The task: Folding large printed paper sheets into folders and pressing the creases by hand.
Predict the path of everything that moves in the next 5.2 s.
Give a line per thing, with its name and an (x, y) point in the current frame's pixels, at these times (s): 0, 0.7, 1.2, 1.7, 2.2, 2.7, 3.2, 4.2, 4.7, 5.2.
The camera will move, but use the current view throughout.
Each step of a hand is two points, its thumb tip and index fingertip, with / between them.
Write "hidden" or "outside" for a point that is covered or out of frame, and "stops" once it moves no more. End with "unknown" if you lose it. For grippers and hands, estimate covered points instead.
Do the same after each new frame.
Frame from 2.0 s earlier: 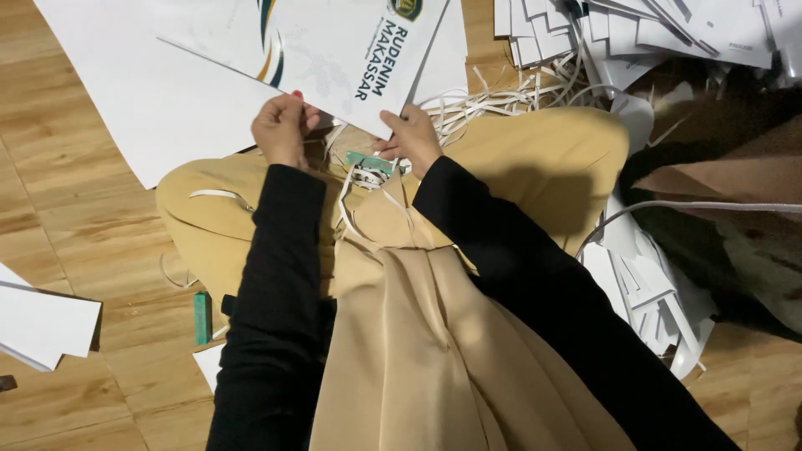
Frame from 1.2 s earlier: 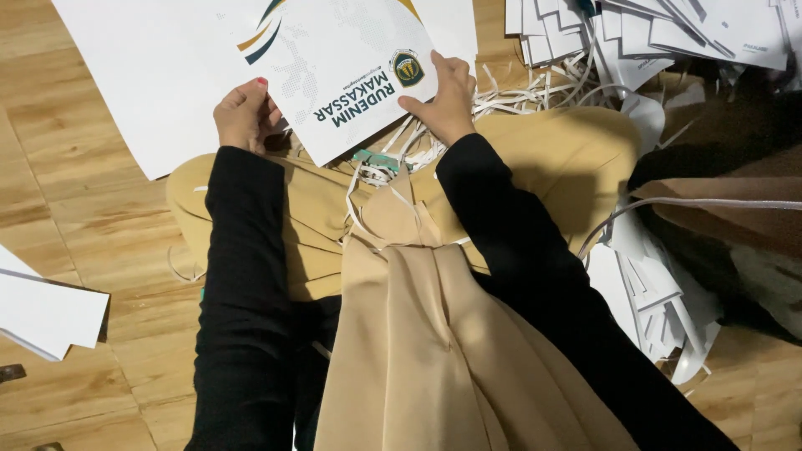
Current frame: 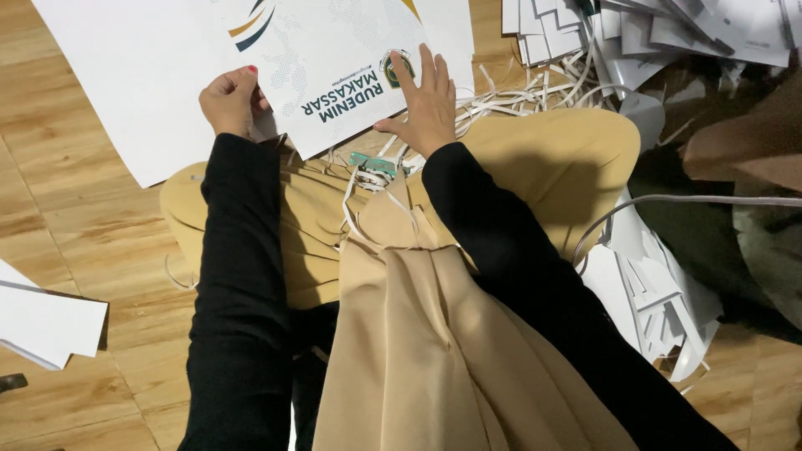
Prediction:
left hand: (249, 70)/(253, 73) (261, 93)/(269, 98) (265, 93)/(269, 98) stops

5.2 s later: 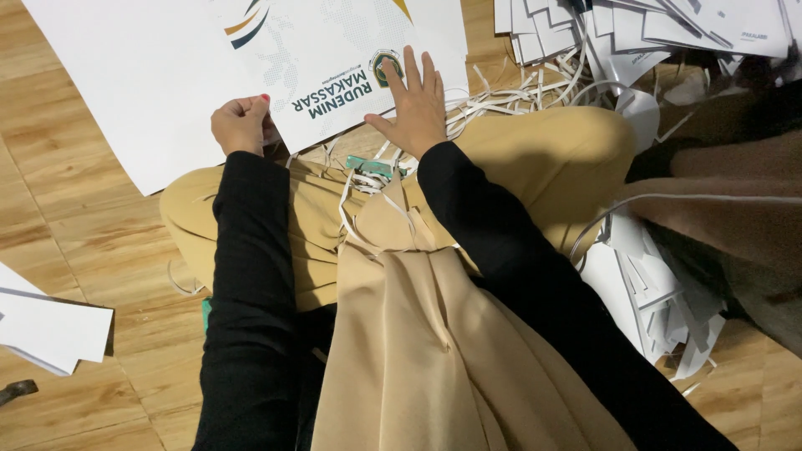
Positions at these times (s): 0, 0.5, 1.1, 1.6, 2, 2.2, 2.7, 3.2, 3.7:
printed Rudenim Makassar folder: (318, 34) (317, 28) (321, 26) (326, 25) (329, 19) stops
left hand: (261, 99)/(262, 104) (254, 90)/(256, 96) (371, 114)/(366, 70) (362, 95)/(369, 79) (362, 93)/(375, 59) stops
right hand: (367, 116)/(386, 61) (367, 117)/(384, 61) (380, 114)/(385, 59) (405, 88)/(403, 54) (425, 58)/(412, 13) (419, 44)/(412, 6) (421, 31)/outside (414, 16)/outside outside

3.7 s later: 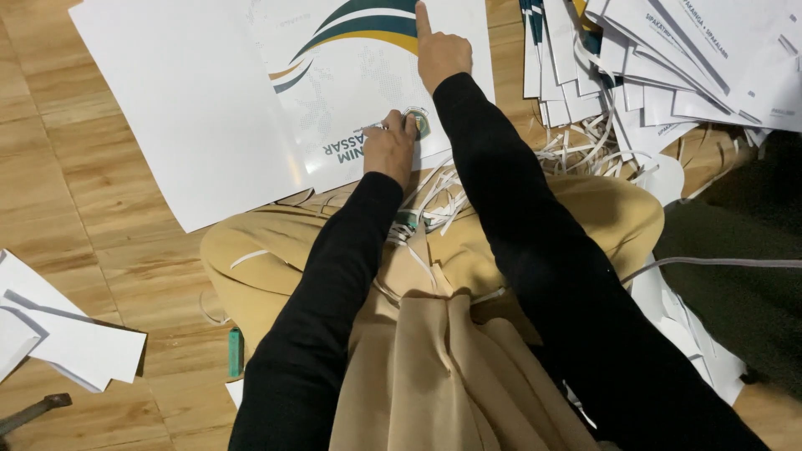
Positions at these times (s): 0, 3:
printed Rudenim Makassar folder: (353, 71) (346, 48)

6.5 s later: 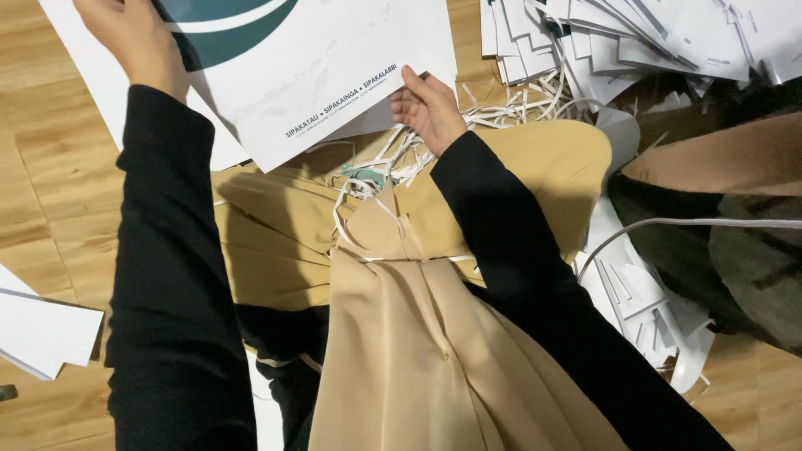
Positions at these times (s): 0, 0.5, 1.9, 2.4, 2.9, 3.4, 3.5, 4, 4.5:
printed Rudenim Makassar folder: (294, 50) (333, 49) hidden hidden hidden hidden hidden hidden hidden
large white paper sheet: (100, 69) (100, 69) (269, 51) (275, 48) (285, 34) (308, 35) (307, 36) (268, 40) (248, 63)
right hand: (407, 73)/(405, 85) (407, 90)/(406, 85) outside (435, 69)/(429, 65) (449, 64)/(455, 70) (501, 22)/(509, 11) (477, 30)/(485, 13) (478, 43)/outside (371, 96)/(371, 56)

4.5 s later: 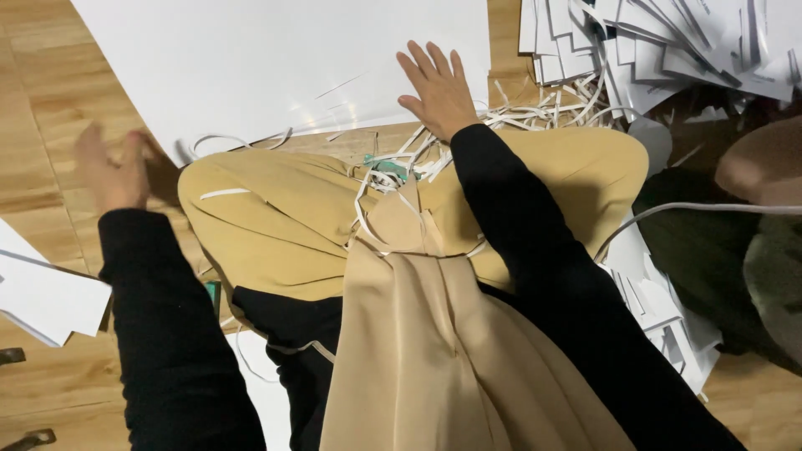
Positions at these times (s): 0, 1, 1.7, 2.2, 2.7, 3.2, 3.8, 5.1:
white paper pocket piece with rounded corner: (50, 293) (43, 292) (62, 292) (71, 291) (231, 73) (412, 85) (401, 73) (375, 55)
left hand: (139, 142)/(103, 134) (121, 287)/(83, 310) (120, 324)/(55, 346) (65, 336)/(55, 341) (231, 144)/(218, 125) (358, 110)/(326, 58) (316, 112)/(312, 91) (369, 123)/(368, 121)
right hand: (400, 94)/(402, 54) (425, 126)/(430, 109) (411, 92)/(420, 43) (396, 134)/(402, 72) (416, 92)/(398, 89) (432, 100)/(424, 81) (458, 74)/(462, 72) (388, 128)/(390, 129)

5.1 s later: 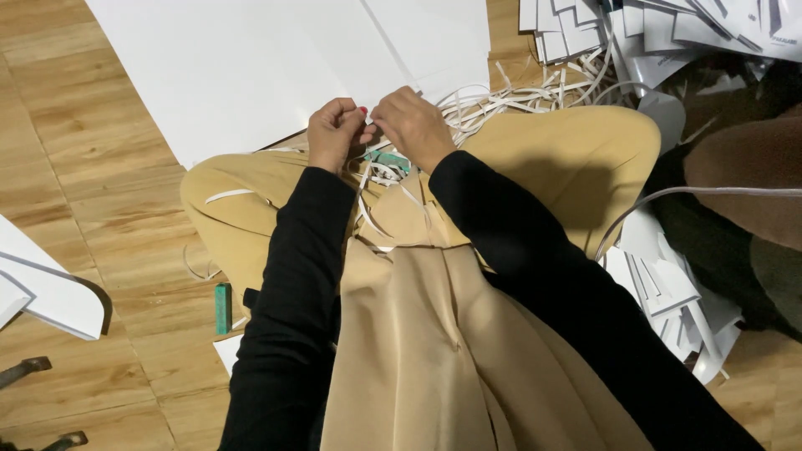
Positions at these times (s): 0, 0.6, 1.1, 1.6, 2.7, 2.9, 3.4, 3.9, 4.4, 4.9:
white paper pocket piece with rounded corner: (351, 38) (350, 39) (375, 36) (355, 34) (365, 34) (344, 34) (335, 32) (349, 35) (290, 33) (285, 34)
thin white tape backing strip: hidden hidden hidden hidden (375, 114) (389, 103) (415, 82) (462, 79) (501, 77) hidden
left hand: (360, 112)/(359, 110) (359, 113)/(359, 113) (359, 111)/(361, 114) (360, 112)/(361, 113) (358, 112)/(360, 113) (352, 111)/(353, 112) (343, 111)/(345, 111) (329, 115)/(334, 113) (298, 104)/(298, 99) (295, 104)/(296, 98)
right hand: (377, 115)/(379, 116) (371, 115)/(376, 118) (376, 116)/(379, 115) (372, 118)/(378, 121) (386, 110)/(388, 108) (401, 90)/(401, 85) (427, 63)/(426, 58) outside (531, 80)/(529, 84) (494, 73)/(478, 60)

